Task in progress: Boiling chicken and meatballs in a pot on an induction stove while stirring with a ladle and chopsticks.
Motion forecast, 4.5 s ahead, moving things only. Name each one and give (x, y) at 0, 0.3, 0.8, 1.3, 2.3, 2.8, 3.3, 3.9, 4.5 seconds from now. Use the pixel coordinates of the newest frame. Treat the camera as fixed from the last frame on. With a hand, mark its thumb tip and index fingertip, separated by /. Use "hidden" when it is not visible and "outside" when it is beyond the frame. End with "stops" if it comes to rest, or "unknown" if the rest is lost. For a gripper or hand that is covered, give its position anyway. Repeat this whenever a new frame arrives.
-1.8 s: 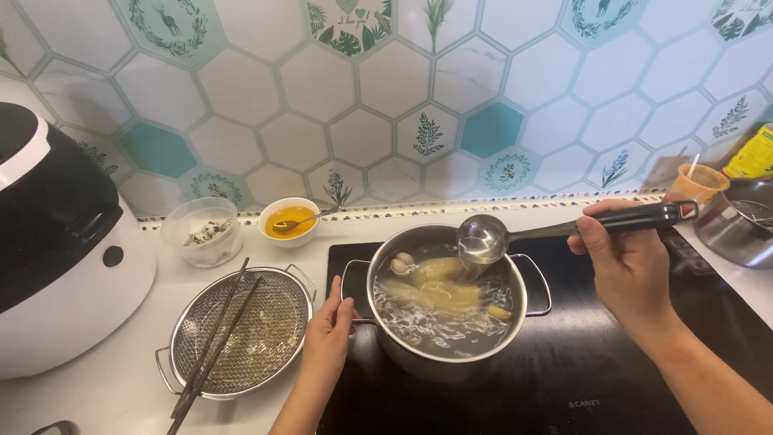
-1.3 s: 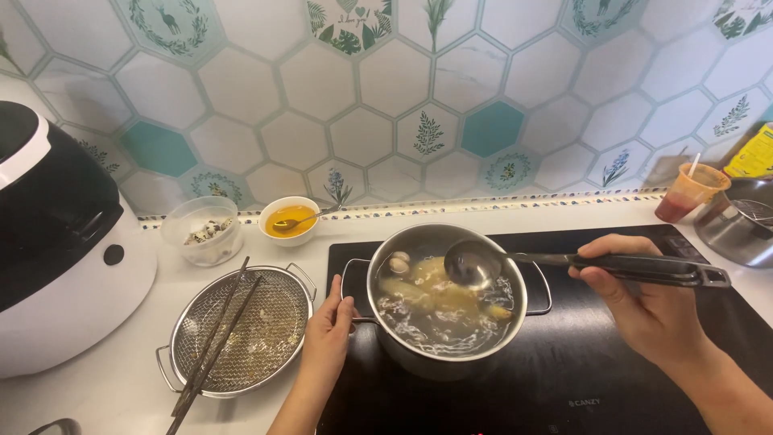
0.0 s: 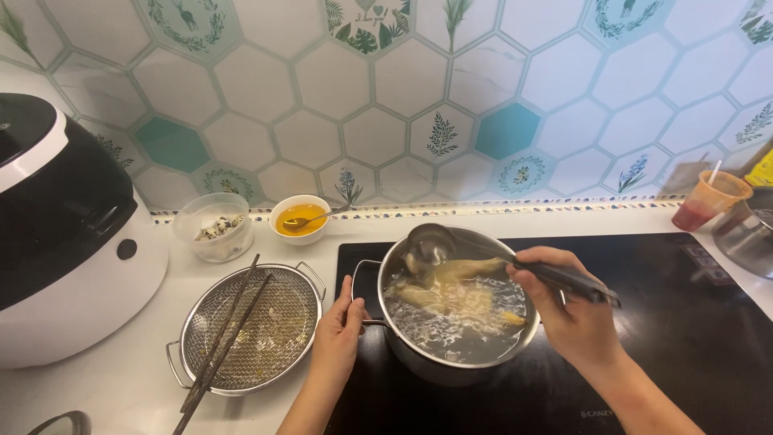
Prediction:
steel ladle with black handle: (507, 261) (539, 278) (572, 254) (569, 254) (252, 350) (268, 339) stops
pair of long dark chopsticks: (223, 343) (223, 343) (223, 343) (223, 343) (205, 316) (302, 289) (555, 301) (581, 330) (568, 334)
left hand: (362, 303)/(351, 279) (361, 303)/(350, 280) (363, 302)/(352, 279) (362, 304)/(350, 280) (214, 328)/(205, 317) (317, 282)/(329, 295) (418, 281)/(437, 279) (353, 280)/(349, 271) (353, 281)/(351, 272)
right hand: (521, 278)/(522, 257) (555, 305)/(556, 283) (601, 273)/(596, 252) (597, 263)/(593, 247) (293, 402)/(270, 388) (336, 388)/(349, 355) (543, 294)/(544, 292) (574, 331)/(564, 317) (563, 334)/(554, 322)

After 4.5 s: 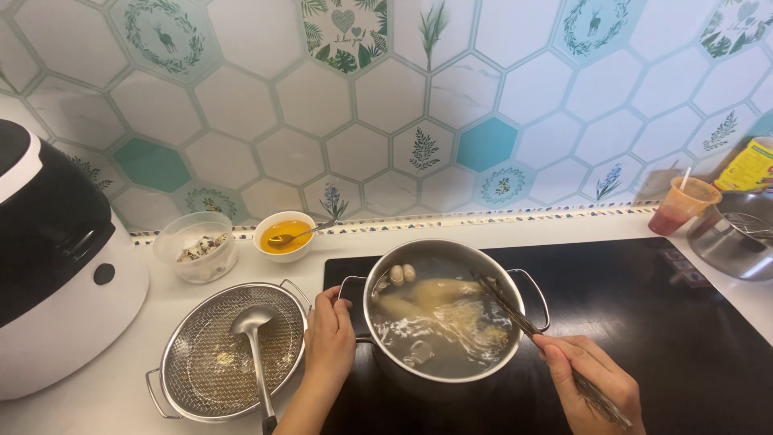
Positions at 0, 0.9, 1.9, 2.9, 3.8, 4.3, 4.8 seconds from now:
pair of long dark chopsticks: (553, 350) (547, 353) (546, 352) (584, 276) (562, 256) (536, 276) (566, 251)
right hand: (550, 350)/(541, 337) (543, 349)/(533, 337) (535, 346)/(526, 336) (572, 278)/(566, 269) (535, 246)/(540, 254) (512, 264)/(515, 269) (550, 224)/(553, 247)

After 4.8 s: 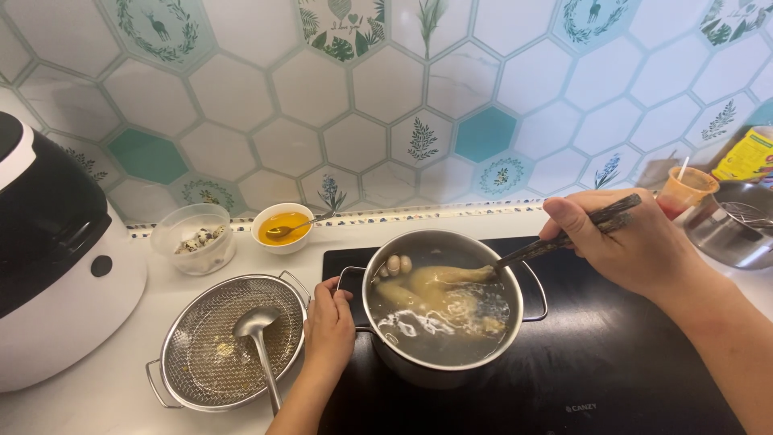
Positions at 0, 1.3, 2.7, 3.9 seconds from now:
pair of long dark chopsticks: (564, 234) (545, 201) (515, 226) (538, 322)
chicken leg quarter: (437, 294) (438, 295) (434, 305) (428, 315)
right hand: (548, 207)/(551, 232) (532, 165)/(532, 205) (480, 188)/(494, 236) (490, 310)/(498, 323)

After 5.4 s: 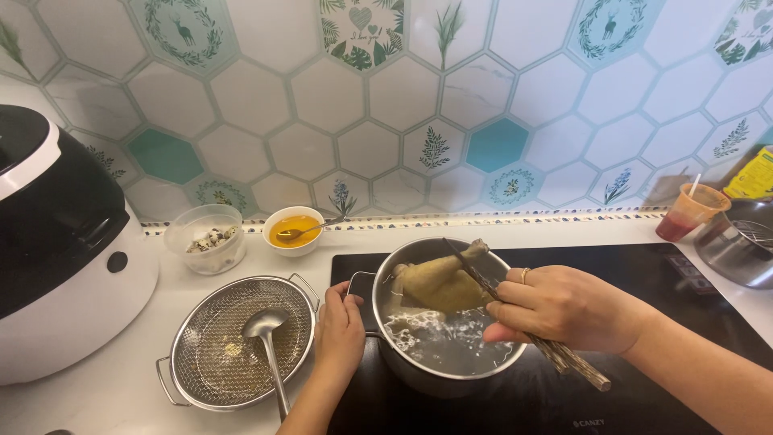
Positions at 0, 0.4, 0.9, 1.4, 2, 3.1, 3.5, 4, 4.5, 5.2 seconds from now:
pair of long dark chopsticks: (525, 317) (540, 351) (561, 380) (585, 328) (605, 285) (560, 319) (556, 325) (567, 292) (482, 290) (517, 304)
chicken leg quarter: (441, 284) (439, 301) (447, 329) (445, 317) stops
right hand: (486, 341)/(525, 323) (512, 388)/(520, 358) (544, 406)/(547, 384) (549, 315)/(565, 325) (559, 270)/(571, 291) (510, 299)/(529, 315) (505, 308)/(533, 319) (523, 283)/(524, 288) (455, 292)/(454, 292) (493, 309)/(488, 303)

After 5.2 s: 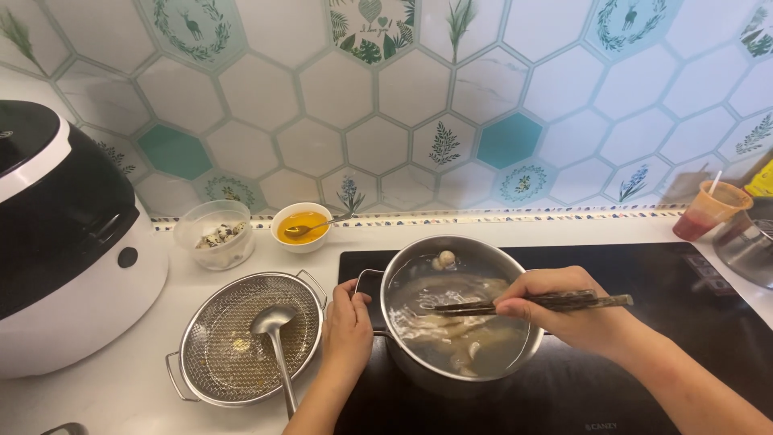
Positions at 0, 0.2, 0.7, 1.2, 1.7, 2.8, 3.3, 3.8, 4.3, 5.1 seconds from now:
pair of long dark chopsticks: (529, 306) (531, 314) (598, 284) (582, 310) (599, 311) (507, 246) (498, 236) (517, 261) (576, 249) (489, 260)
right hand: (503, 310)/(498, 303) (503, 324)/(498, 316) (568, 274)/(557, 274) (548, 297)/(542, 302) (577, 289)/(569, 301) (483, 226)/(484, 244) (503, 202)/(492, 233) (523, 227)/(508, 257) (558, 222)/(556, 246) (466, 258)/(463, 256)

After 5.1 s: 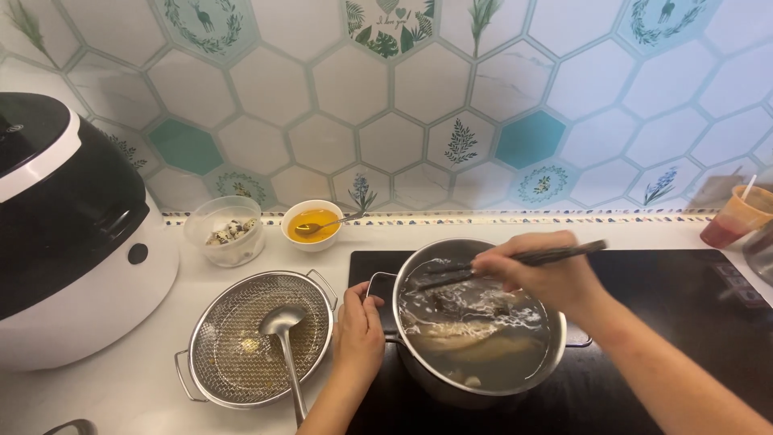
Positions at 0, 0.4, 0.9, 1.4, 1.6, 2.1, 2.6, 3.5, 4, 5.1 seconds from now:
pair of long dark chopsticks: (511, 266) (515, 264) (609, 308) (579, 340) (558, 339) (516, 354) (604, 259) (509, 242) (516, 231) (620, 256)
right hand: (486, 263)/(482, 261) (493, 250)/(486, 263) (588, 297)/(583, 306) (540, 357)/(534, 344) (525, 350)/(514, 341) (477, 381)/(471, 364) (590, 228)/(583, 253) (499, 229)/(494, 240) (505, 208)/(501, 226) (604, 239)/(592, 250)

